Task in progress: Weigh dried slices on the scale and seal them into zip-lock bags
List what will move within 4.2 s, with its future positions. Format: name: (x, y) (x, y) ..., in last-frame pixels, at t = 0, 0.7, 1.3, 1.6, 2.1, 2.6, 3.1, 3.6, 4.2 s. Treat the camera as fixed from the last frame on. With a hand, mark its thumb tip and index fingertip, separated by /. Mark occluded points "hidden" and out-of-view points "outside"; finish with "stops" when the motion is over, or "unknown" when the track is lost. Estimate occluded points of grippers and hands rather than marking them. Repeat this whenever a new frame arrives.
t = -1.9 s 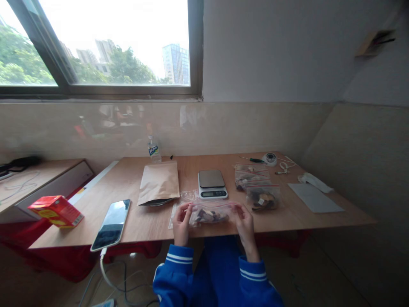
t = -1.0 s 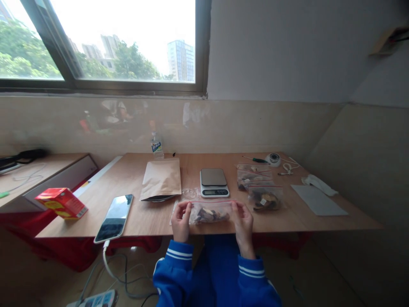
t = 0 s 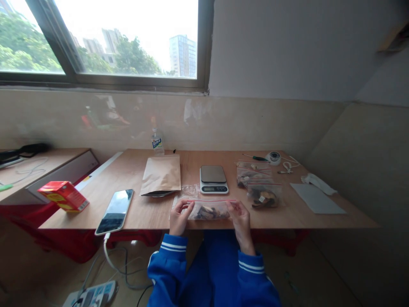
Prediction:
left hand: (193, 204)/(192, 204) (198, 206)/(197, 205) (197, 207)/(194, 207) (200, 208)/(199, 204) (203, 209)/(201, 207) (202, 209)/(199, 210) (205, 209)/(205, 209) (209, 209)/(208, 210) (203, 205)/(206, 205)
right hand: (227, 203)/(228, 205) (220, 206)/(219, 204) (222, 207)/(222, 206) (223, 209)/(221, 202) (219, 208)/(218, 207) (217, 210)/(217, 209) (220, 211)/(218, 200) (216, 208)/(213, 208) (209, 206)/(208, 198)

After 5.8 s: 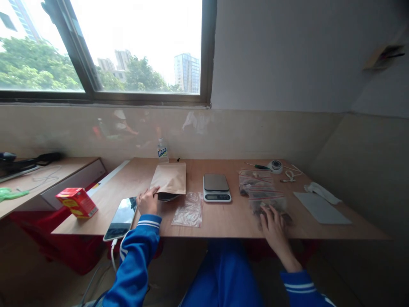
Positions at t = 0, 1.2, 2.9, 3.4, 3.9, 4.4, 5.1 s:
clear zip-lock bag of dried slices: (273, 219) (270, 211) stops
brown kraft paper pouch: (169, 180) (182, 189) (180, 175) (180, 176) stops
left hand: (156, 192)/(159, 187) (177, 203)/(178, 197) (173, 186)/(172, 188) (175, 189)/(175, 192) stops
right hand: (262, 215)/(262, 207) (186, 208)/(176, 204) (207, 191)/(199, 185) unknown

